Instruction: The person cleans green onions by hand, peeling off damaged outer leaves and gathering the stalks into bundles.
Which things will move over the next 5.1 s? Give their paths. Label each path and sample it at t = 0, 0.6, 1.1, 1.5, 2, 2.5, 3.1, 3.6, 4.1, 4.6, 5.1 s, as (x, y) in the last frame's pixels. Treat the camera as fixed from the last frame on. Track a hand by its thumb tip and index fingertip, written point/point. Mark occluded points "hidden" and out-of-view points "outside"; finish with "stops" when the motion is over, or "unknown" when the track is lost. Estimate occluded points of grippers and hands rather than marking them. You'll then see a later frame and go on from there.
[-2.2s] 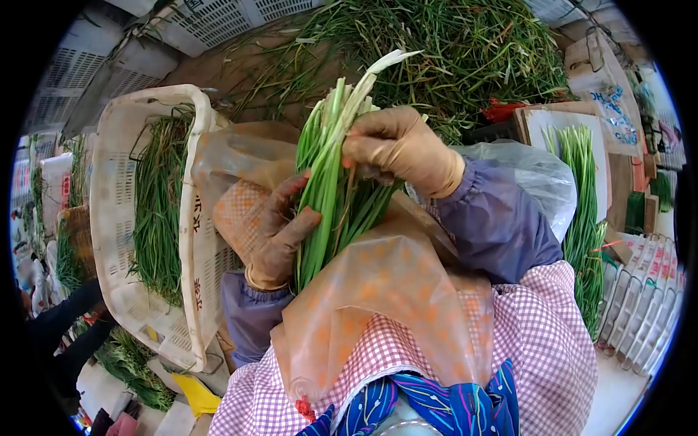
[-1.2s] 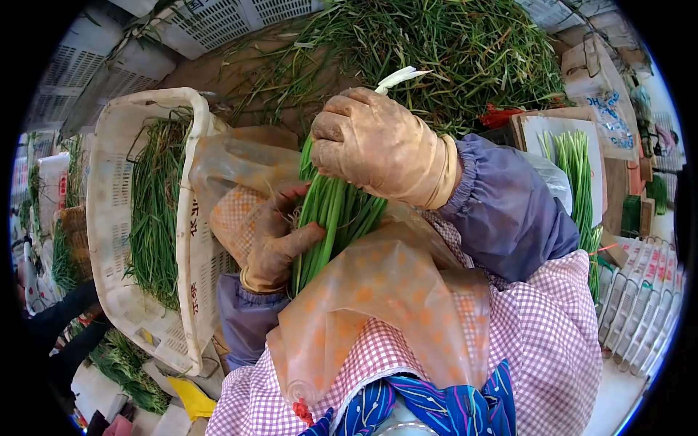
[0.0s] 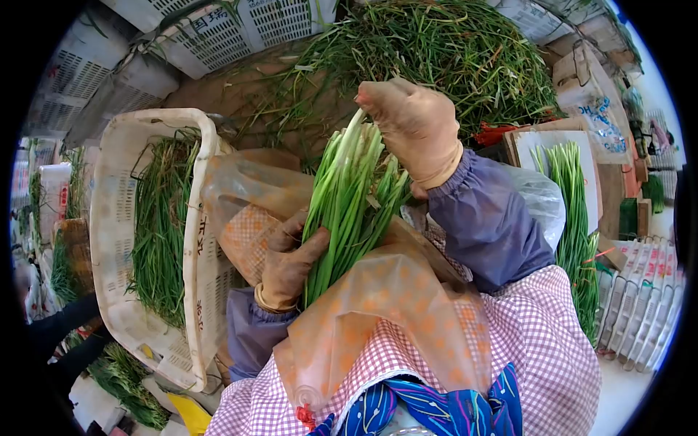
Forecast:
bunch of untrimmed green onions: (347, 198) (342, 202) (349, 225) (356, 208) (311, 215) (273, 220) (302, 195) (317, 211) (320, 207) (312, 206) (315, 205)
bunch of peeled green onions: hidden hidden hidden (597, 107) (424, 194) (384, 204) (381, 195) (390, 181) (486, 95) (455, 96) (388, 172)
left hand: (324, 236)/(325, 213) (310, 226)/(317, 206) (314, 244)/(331, 227) (319, 254)/(310, 192) (277, 263)/(280, 212) (250, 245)/(197, 218) (338, 239)/(328, 224) (316, 228)/(326, 230) (309, 225)/(321, 228) (339, 255)/(333, 246) (333, 251)/(331, 233)
right hand: (364, 100)/(363, 93) (514, 66)/(507, 30) (332, 129)/(318, 120) (623, 92)/(614, 76) (403, 148)/(394, 162) (342, 201)/(328, 199) (351, 210)/(340, 205) (360, 186)/(341, 158) (469, 81)/(468, 73) (520, 60)/(509, 53) (355, 169)/(357, 174)

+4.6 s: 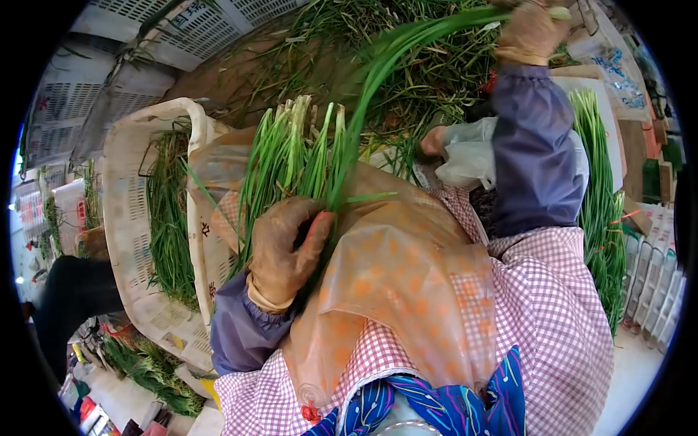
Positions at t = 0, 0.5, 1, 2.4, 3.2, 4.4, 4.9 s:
bunch of peeled green onions: (436, 31) (378, 124) (453, 46) (398, 121) (388, 154) (400, 143) (352, 140)
left hand: (326, 219)/(320, 210) (321, 215)/(316, 196) (311, 201)/(313, 195) (358, 226)/(344, 215) (324, 207)/(316, 186) (352, 221)/(346, 216) (342, 236)/(339, 220)
right hand: outside (341, 125)/(345, 131) (426, 43)/(426, 24) (427, 38)/(400, 57) (357, 97)/(350, 109) (392, 63)/(378, 69) (335, 145)/(343, 152)

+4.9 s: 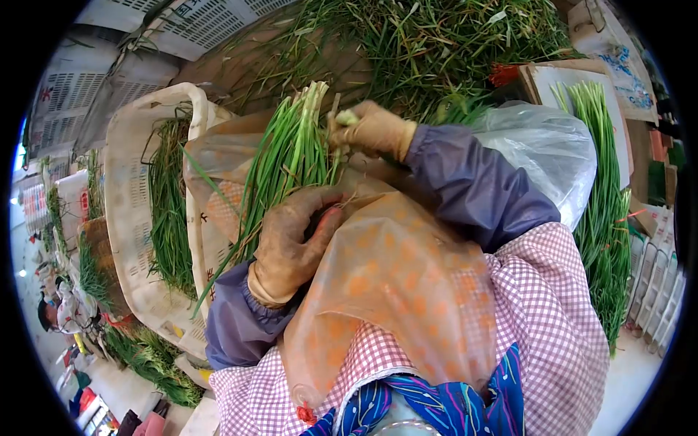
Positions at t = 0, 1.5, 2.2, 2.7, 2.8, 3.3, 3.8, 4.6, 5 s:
bunch of untrimmed green onions: (292, 155) (324, 149) (331, 154) (332, 171) (331, 173) (320, 150) (263, 168) (282, 161) (284, 160)
bunch of peeled green onions: (354, 122) (400, 129) (427, 117) (399, 150) (403, 152) (505, 59) (340, 142) (389, 157) (379, 135)
left hand: (340, 216)/(338, 201) (336, 165)/(326, 156) (337, 169)/(329, 163) (331, 160)/(335, 166) (338, 163)/(342, 169) (363, 223)/(359, 208) (309, 220)/(304, 206) (330, 194)/(317, 177) (316, 187)/(306, 173)
right hand: (336, 127)/(345, 134) (353, 135)/(357, 132) (409, 55)/(409, 50) (333, 116)/(317, 114) (340, 101)/(329, 109) (405, 56)/(404, 60) (286, 99)/(285, 105) (327, 119)/(337, 121) (353, 136)/(355, 126)

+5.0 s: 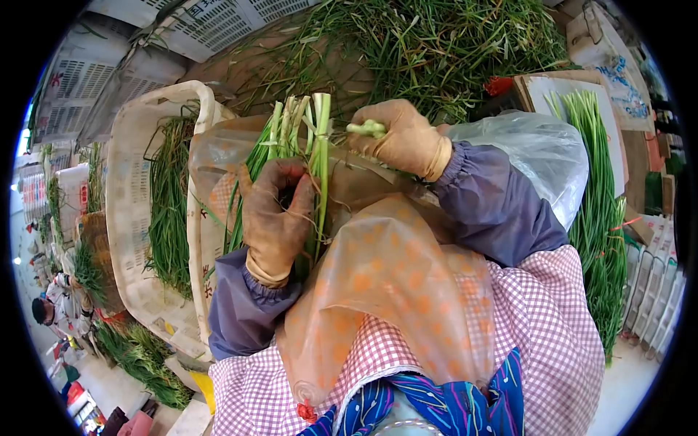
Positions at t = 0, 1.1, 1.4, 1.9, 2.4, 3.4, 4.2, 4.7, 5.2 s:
bunch of untrimmed green onions: (286, 155) (294, 161) (288, 160) (275, 163) stops
bunch of peeled green onions: (376, 136) (380, 165) (425, 104) (410, 156) (447, 75) (415, 130) (401, 148) (437, 89) (435, 78)
left hand: (315, 182)/(306, 168) (297, 182)/(299, 178) (320, 209)/(317, 203) (320, 209)/(321, 192) (318, 223)/(319, 218) (321, 223)/(318, 215) (319, 216)/(321, 208) (316, 219)/(319, 206) (323, 231)/(330, 212)
right hand: (352, 136)/(354, 127) (323, 125)/(311, 120) outside/(446, 5) (353, 128)/(363, 129) (466, 9)/(463, 13) (364, 55)/(367, 45) (339, 98)/(344, 96) outside outside

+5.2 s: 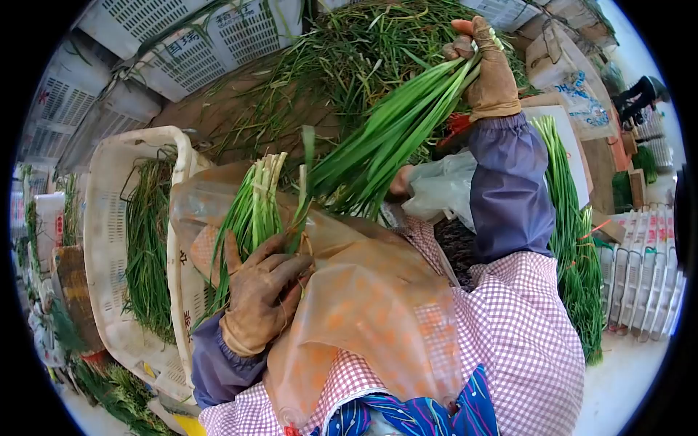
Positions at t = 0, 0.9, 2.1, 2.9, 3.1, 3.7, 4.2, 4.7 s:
bunch of untrimmed green onions: (253, 216) (309, 178) stops
bunch of peeled green onions: (398, 131) (362, 134) (337, 127) (314, 137) (304, 144) (301, 150) (494, 124) (590, 176)
left hand: (303, 279)/(309, 262) (374, 140)/(377, 109) (354, 136)/(351, 116) (336, 128)/(330, 113) (315, 120)/(308, 112) (278, 108)/(286, 106) (420, 189)/(418, 139) (380, 206)/(381, 189)
right hand: (483, 24)/(459, 25) (363, 7)/(356, 11) (376, 99)/(373, 93) (418, 64)/(405, 69) (600, 40)/(590, 27) (321, 188)/(325, 121) (486, 105)/(464, 65) (620, 133)/(604, 93)

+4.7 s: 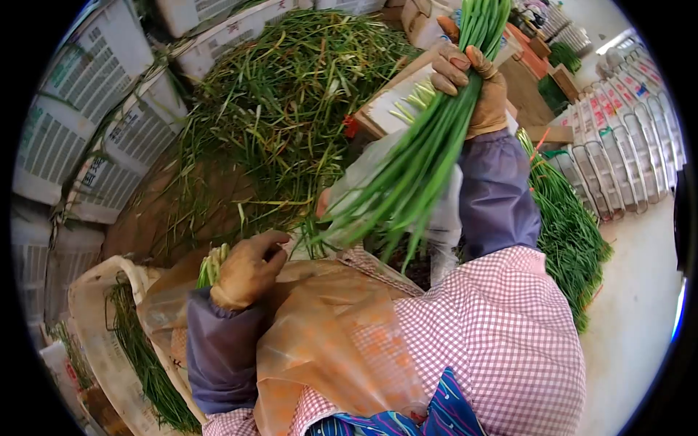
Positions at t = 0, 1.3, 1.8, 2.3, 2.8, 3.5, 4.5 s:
bunch of untrimmed green onions: (212, 267) (226, 306) (194, 315) (196, 318) (205, 311) (208, 329) (200, 323)
bunch of peeled green onions: (436, 136) (421, 164) stops
single green onion stalk: hidden hidden hidden (192, 289) (204, 287) (226, 291) (219, 291)
left hand: (286, 257)/(284, 239) (244, 319)/(206, 295) (189, 330)/(190, 291) (185, 323)/(188, 294) (189, 314)/(188, 290) (199, 314)/(196, 301) (196, 318)/(185, 299)
right hand: (486, 51)/(450, 20) (218, 265)/(213, 264) (260, 160)/(262, 150) (217, 262)/(215, 262) (195, 288)/(198, 285) (227, 245)/(225, 236) (243, 143)/(246, 122)

